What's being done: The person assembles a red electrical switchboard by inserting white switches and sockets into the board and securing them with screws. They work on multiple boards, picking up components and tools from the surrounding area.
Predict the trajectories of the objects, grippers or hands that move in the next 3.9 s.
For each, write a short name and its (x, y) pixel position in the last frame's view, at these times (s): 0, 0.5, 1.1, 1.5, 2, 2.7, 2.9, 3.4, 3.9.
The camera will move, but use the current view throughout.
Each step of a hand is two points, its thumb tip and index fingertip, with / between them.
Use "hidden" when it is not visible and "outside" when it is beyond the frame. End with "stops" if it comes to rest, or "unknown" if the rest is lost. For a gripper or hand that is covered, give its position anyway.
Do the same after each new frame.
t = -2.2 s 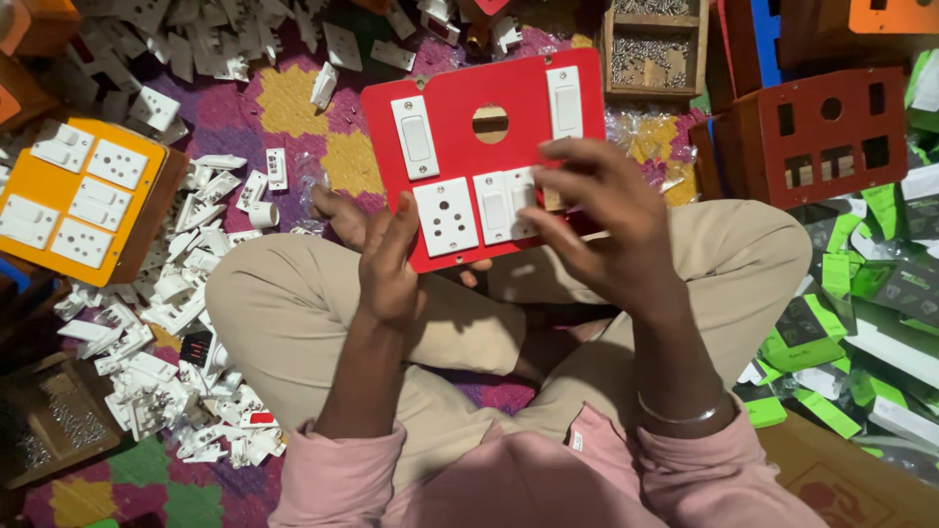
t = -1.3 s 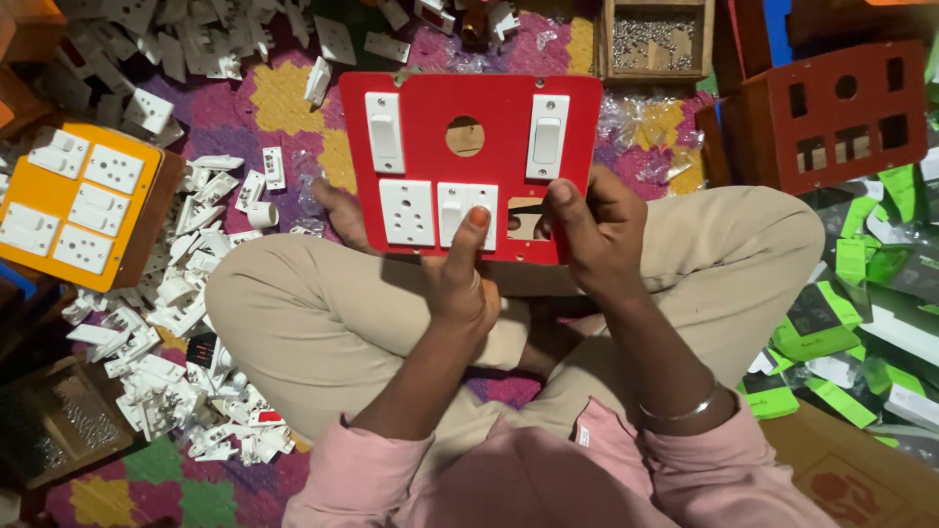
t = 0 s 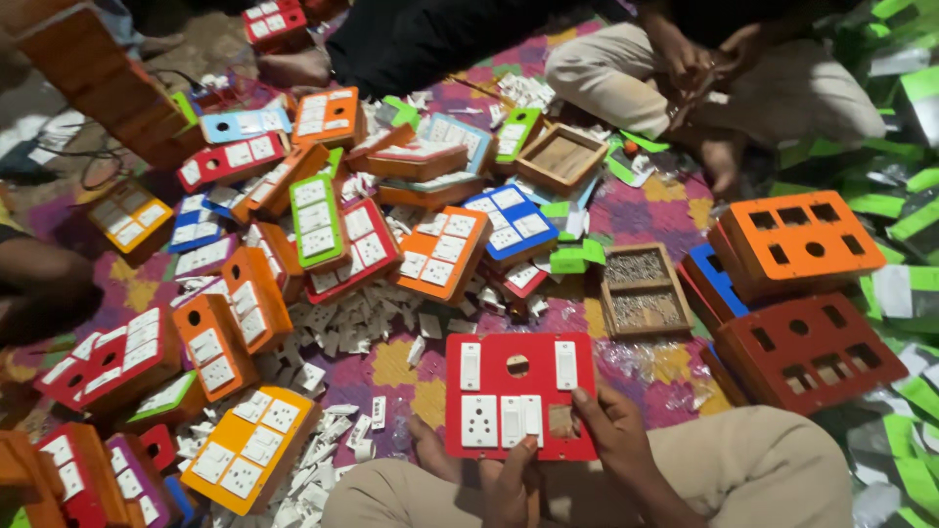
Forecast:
red switchboard panel with white switches: (519, 396) (450, 401) (446, 427) (446, 429) (462, 417) (513, 397) (516, 399) stops
left hand: (524, 445)/(511, 411) (477, 465)/(462, 433) (470, 486)/(445, 439) (471, 484)/(449, 445) (487, 475)/(474, 443) (539, 471)/(536, 450) (544, 475)/(541, 453) (547, 479)/(544, 452) (551, 477)/(548, 444)
right hand: (578, 392)/(563, 391) (623, 374)/(624, 372) (653, 284)/(653, 278) (652, 285)/(656, 274) (639, 255)/(644, 257) (548, 428)/(548, 415) (545, 426)/(545, 413) (550, 423)/(547, 413) (553, 429)/(550, 417)

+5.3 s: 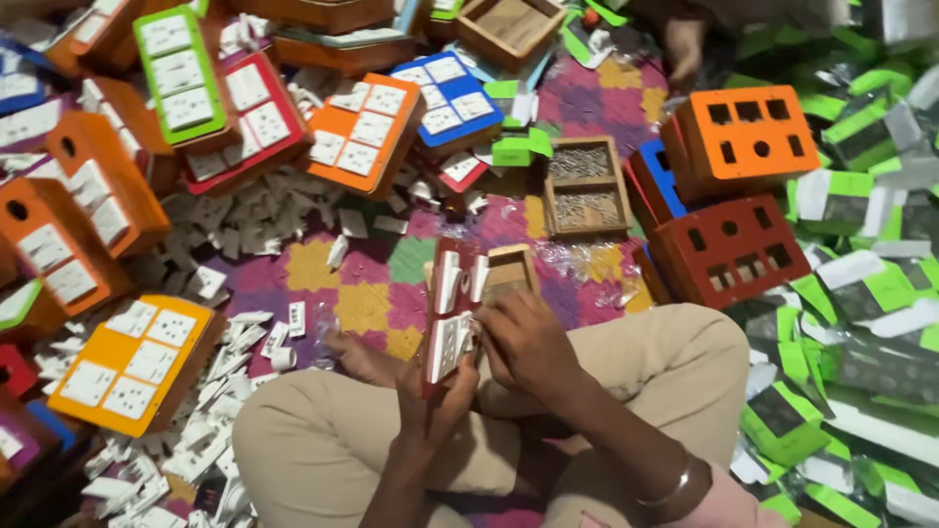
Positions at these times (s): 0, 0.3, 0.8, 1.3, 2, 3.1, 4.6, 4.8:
red switchboard panel with white switches: (452, 311) (453, 318) (449, 299) (453, 304) (452, 304) (383, 339) (445, 281) (440, 289)
left hand: (468, 358)/(462, 333) (470, 366)/(462, 341) (466, 370)/(465, 346) (479, 376)/(484, 349) (472, 375)/(475, 346) (419, 394)/(393, 353) (460, 362)/(476, 366) (471, 364)/(472, 345)
right hand: (480, 328)/(481, 314) (482, 331)/(485, 323) (493, 336)/(524, 241) (485, 325)/(517, 244) (477, 321)/(519, 246) (594, 179)/(603, 174) (475, 370)/(471, 354) (470, 358)/(467, 342)

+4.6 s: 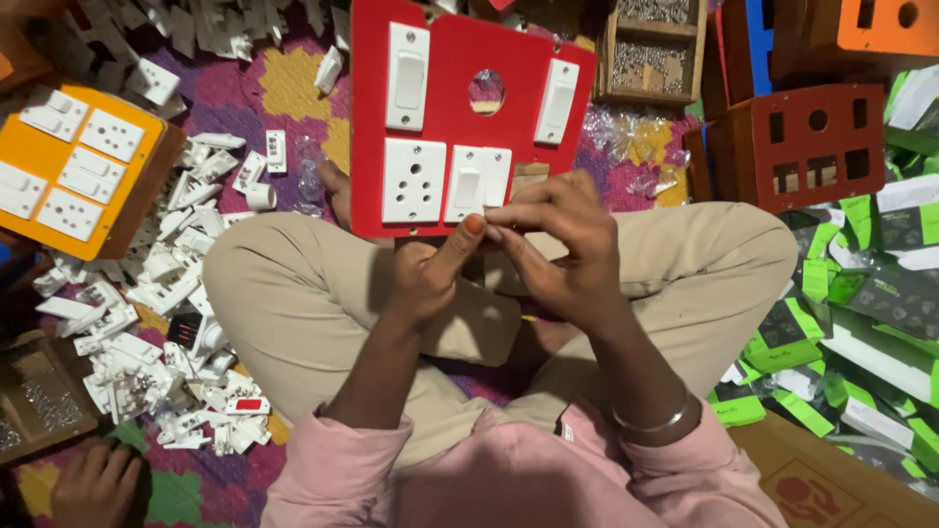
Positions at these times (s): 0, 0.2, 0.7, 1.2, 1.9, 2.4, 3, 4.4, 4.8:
red switchboard panel with white switches: (467, 123) (458, 133) (435, 129) (430, 125) (427, 131) (447, 120) (474, 145) (472, 149) (448, 127)
left hand: (473, 224)/(488, 232) (482, 229)/(486, 207) (455, 193)/(470, 191) (453, 187)/(469, 191) (451, 187)/(468, 190) (457, 190)/(465, 182) (467, 219)/(453, 178) (465, 223)/(444, 176) (463, 218)/(476, 193)
right hand: (496, 235)/(496, 215) (492, 220)/(494, 201) (482, 211)/(484, 181) (466, 218)/(472, 184) (459, 227)/(471, 183) (520, 218)/(556, 168) (552, 163)/(540, 169) (556, 161)/(538, 168) (551, 197)/(539, 167)

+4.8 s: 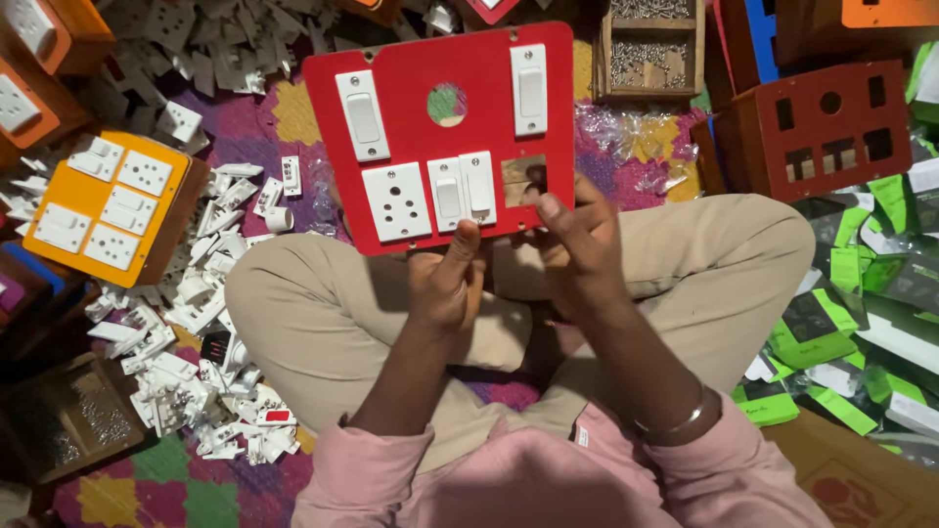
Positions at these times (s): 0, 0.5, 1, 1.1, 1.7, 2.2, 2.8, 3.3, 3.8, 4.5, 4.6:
red switchboard panel with white switches: (446, 139) (457, 150) (452, 156) (450, 155) (454, 152) (486, 113) (486, 142) (507, 139) (538, 136) (524, 134) (512, 130)
left hand: (466, 226)/(480, 201) (487, 236)/(491, 211) (472, 225)/(476, 203) (471, 221)/(478, 200) (478, 209)/(488, 196) (508, 210)/(509, 194) (494, 300)/(530, 254) (490, 255)/(554, 217) (517, 244)/(563, 187) (454, 202)/(458, 123) (438, 200)/(457, 131)
right hand: (548, 200)/(537, 171) (507, 223)/(529, 186) (503, 226)/(527, 166) (500, 219)/(516, 167) (499, 206)/(513, 157) (552, 169)/(546, 146) (618, 162)/(581, 162) (625, 156)/(585, 159) (631, 115)/(595, 133) outside/(586, 31) outside/(692, 19)

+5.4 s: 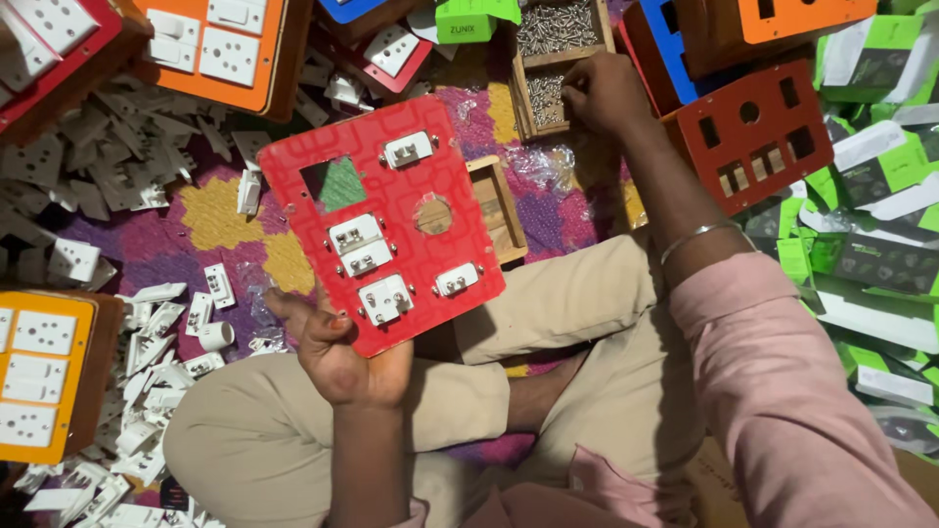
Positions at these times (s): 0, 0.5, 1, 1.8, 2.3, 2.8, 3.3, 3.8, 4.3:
red switchboard panel with white switches: (384, 223) (385, 220) (399, 215) (413, 211) (431, 212) stops
left hand: (342, 322)/(274, 271) (339, 315)/(307, 242) (346, 302)/(344, 218) (360, 304)/(353, 219) (378, 303)/(368, 220) (380, 302)/(369, 220) (378, 304)/(369, 222) (385, 308)/(372, 223) (383, 310)/(370, 221)
right hand: (563, 91)/(568, 81) (560, 91)/(562, 77) (560, 87)/(559, 67) (571, 116)/(563, 100) (428, 223)/(421, 205) (434, 224)/(425, 204) (438, 224)/(427, 207) (445, 226)/(438, 208) (438, 225)/(437, 209)

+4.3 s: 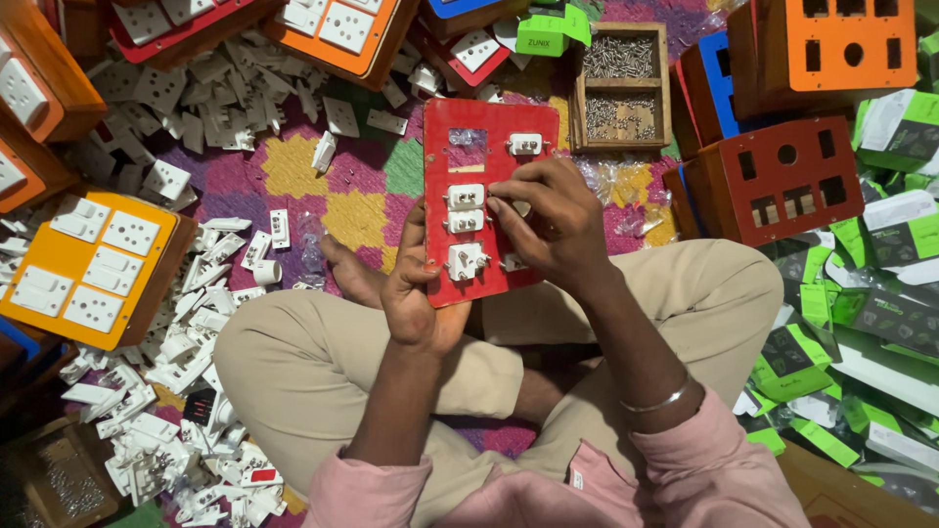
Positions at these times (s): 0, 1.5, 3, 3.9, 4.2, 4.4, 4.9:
red switchboard panel with white switches: (490, 199) (488, 200) (449, 200) (505, 206) (517, 206) (515, 207) (527, 211)
left hand: (431, 271)/(433, 194) (423, 274)/(426, 199) (388, 276)/(338, 219) (439, 274)/(447, 204) (451, 277)/(461, 201) (452, 277)/(463, 203) (454, 284)/(469, 208)
right hand: (495, 204)/(499, 188) (484, 231)/(503, 192) (614, 132)/(617, 124) (498, 223)/(493, 198) (482, 226)/(470, 176) (480, 226)/(469, 175) (490, 233)/(483, 206)

